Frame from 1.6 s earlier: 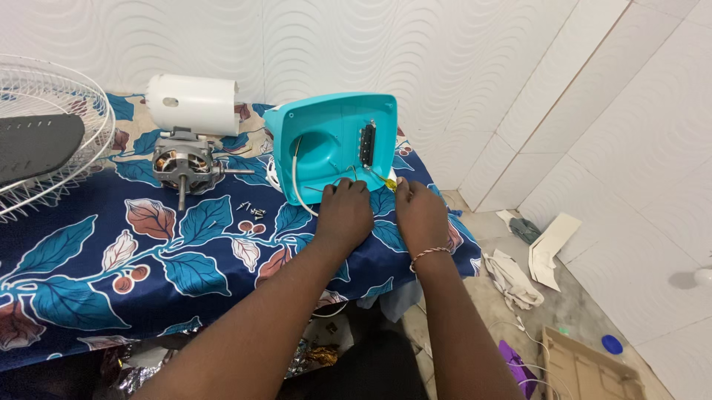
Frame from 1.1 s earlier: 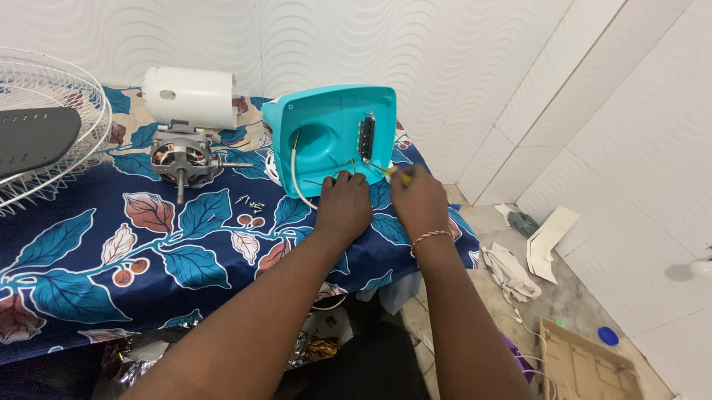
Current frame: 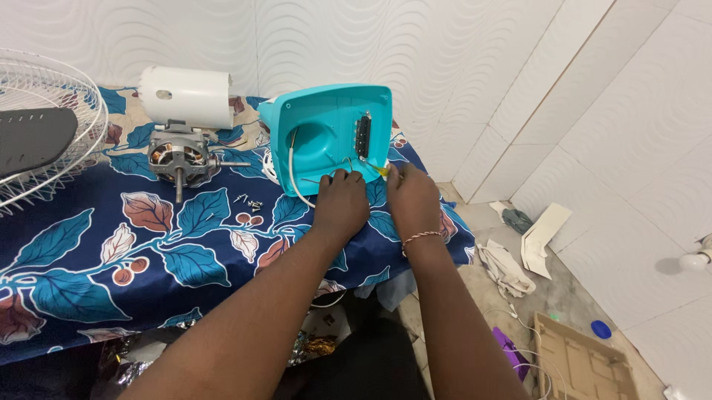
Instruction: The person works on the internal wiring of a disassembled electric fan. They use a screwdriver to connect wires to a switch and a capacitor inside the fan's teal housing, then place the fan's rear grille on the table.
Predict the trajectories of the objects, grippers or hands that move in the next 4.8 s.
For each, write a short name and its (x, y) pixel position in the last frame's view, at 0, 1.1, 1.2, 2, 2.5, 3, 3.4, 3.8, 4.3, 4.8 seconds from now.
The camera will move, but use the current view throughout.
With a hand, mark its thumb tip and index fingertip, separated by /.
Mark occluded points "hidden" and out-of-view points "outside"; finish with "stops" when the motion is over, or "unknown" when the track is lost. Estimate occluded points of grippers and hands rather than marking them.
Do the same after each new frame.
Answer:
yellow screwdriver: (380, 170) (384, 174) (383, 169) (381, 169) (379, 175) (375, 195) (362, 178) stops
white electrical cable: (303, 199) (303, 199) (303, 199) (303, 199) (303, 199) (303, 202) (305, 203) (304, 206) (353, 200) (344, 225)
left hand: (359, 197)/(358, 190) (359, 197)/(357, 191) (359, 196)/(358, 191) (357, 195)/(356, 191) (358, 198)/(356, 190) (353, 192)/(359, 164) (357, 185)/(365, 160) (359, 189)/(363, 160) (351, 168)/(332, 143) (337, 163)/(328, 147)
right hand: (390, 167)/(399, 178) (384, 178)/(398, 171) (389, 169)/(398, 171) (390, 166)/(402, 175) (391, 173)/(395, 190) (384, 204)/(390, 195) (373, 166)/(367, 157) (368, 154)/(360, 153) (360, 166)/(359, 156) (406, 162)/(412, 156)

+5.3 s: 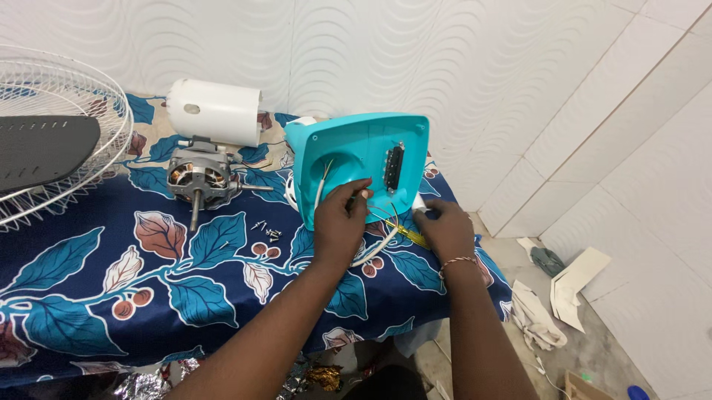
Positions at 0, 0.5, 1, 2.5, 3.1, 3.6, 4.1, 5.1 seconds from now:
white cylindrical capacitor: (418, 204) (457, 198) (391, 194) (362, 217) (359, 217) hidden hidden hidden
left hand: (365, 193)/(368, 180) (371, 195)/(374, 188) (368, 193)/(372, 186) (378, 211)/(371, 179) (384, 206)/(382, 199) (379, 199)/(380, 194) (384, 208)/(386, 199) (378, 203)/(377, 201)
right hand: (415, 212)/(424, 205) (478, 202)/(460, 198) (408, 201)/(400, 190) (387, 202)/(392, 197) (395, 200)/(396, 200) (394, 200)/(391, 200) (394, 203)/(400, 193) (401, 205)/(410, 199)

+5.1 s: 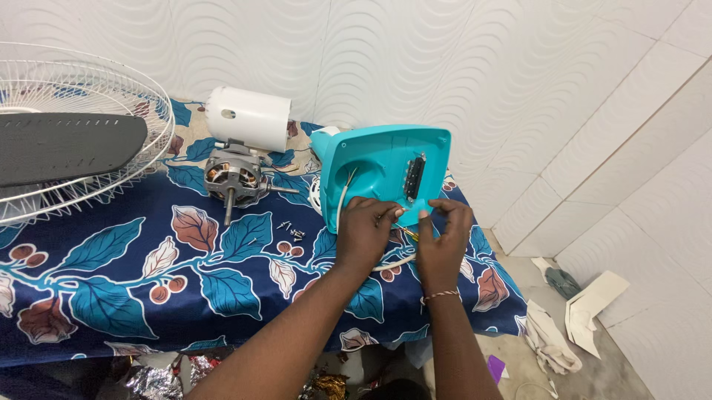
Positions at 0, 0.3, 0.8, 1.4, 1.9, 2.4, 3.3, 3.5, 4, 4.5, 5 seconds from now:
left hand: (401, 211)/(399, 209) (399, 209)/(398, 209) (403, 211)/(402, 207) (403, 216)/(405, 210) (400, 209)/(402, 208) (400, 210)/(401, 206) (402, 212)/(401, 207) (399, 212)/(402, 208) (400, 211)/(400, 206) (399, 207)/(397, 206) (370, 237)/(389, 219)
right hand: (422, 213)/(431, 208) (408, 211)/(414, 211) (410, 208)/(413, 208) (424, 207)/(416, 212) (413, 214)/(420, 209) (410, 216)/(412, 213) (412, 214)/(415, 209) (413, 214)/(413, 212) (405, 226)/(412, 204) (408, 223)/(414, 203) (466, 207)/(447, 200)

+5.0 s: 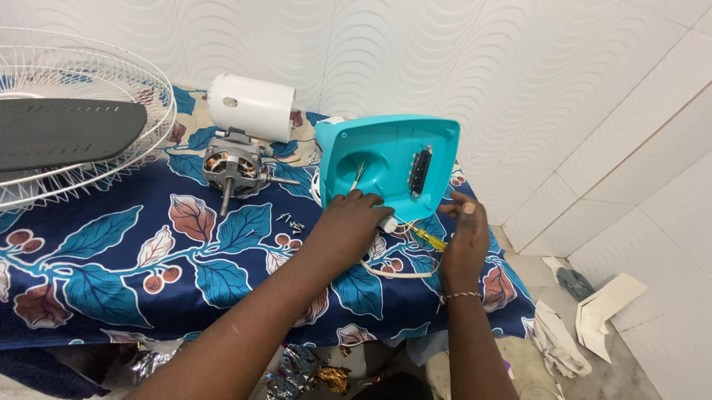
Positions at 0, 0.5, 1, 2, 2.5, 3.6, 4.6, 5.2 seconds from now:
yellow screwdriver: (427, 237) (427, 237) (427, 237) (427, 237) (427, 237) (414, 234) hidden (450, 248)
white cylindrical capacitor: (388, 224) (388, 224) (409, 196) (386, 172) (387, 178) (380, 171) (401, 192) (390, 219)
white electrical cable: (392, 274) (392, 277) (385, 277) (385, 277) (385, 277) (385, 277) (363, 269) (360, 269)
left hand: (370, 231)/(390, 213) (368, 223)/(370, 218) (394, 194)/(391, 189) (374, 165)/(378, 162) (381, 172)/(376, 167) (367, 164)/(364, 163) (387, 186)/(379, 182) (405, 197)/(405, 191)
right hand: (470, 203)/(451, 195) (469, 205)/(449, 201) (482, 204)/(457, 201) (464, 204)/(447, 203) (443, 209)/(440, 206) (404, 240)/(420, 231) (433, 198)/(427, 194) (404, 199)/(419, 184)

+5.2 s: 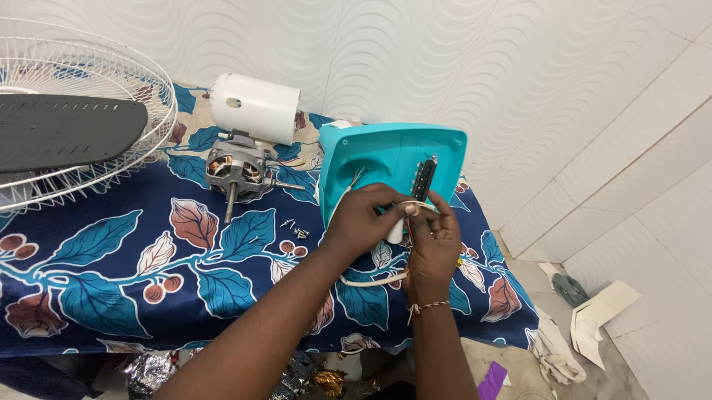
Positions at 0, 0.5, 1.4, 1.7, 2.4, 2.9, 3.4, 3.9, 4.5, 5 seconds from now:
left hand: (414, 208)/(413, 202) (405, 213)/(420, 195) (408, 207)/(409, 200) (406, 206)/(406, 203) (403, 197)/(405, 201) (402, 200)/(408, 200) (405, 203)/(409, 204) (402, 200)/(402, 201) (402, 204)/(403, 201) (406, 211)/(407, 206)
right hand: (411, 209)/(426, 194) (416, 208)/(419, 206) (409, 211)/(412, 204) (407, 212)/(413, 206) (409, 210)/(412, 205) (406, 210)/(409, 206) (408, 209)/(413, 207) (403, 212)/(405, 204) (434, 194)/(422, 202) (415, 201)/(415, 220)

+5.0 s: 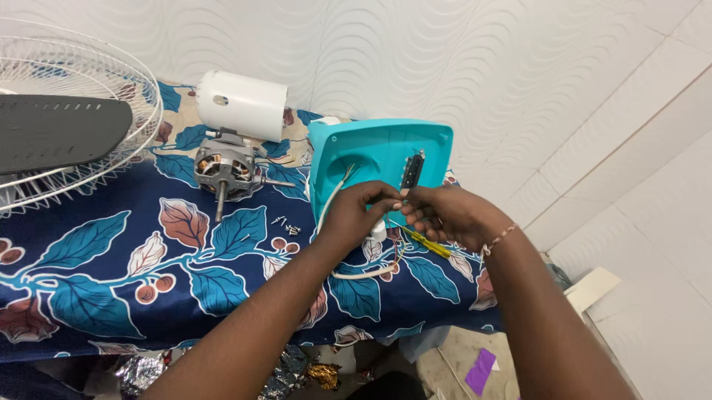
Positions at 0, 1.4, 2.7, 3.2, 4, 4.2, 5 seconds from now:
right hand: (407, 194)/(407, 213) (407, 209)/(408, 198) (402, 206)/(406, 195) (420, 196)/(410, 209) (398, 208)/(396, 208) (410, 193)/(405, 201) (403, 201)/(399, 206)

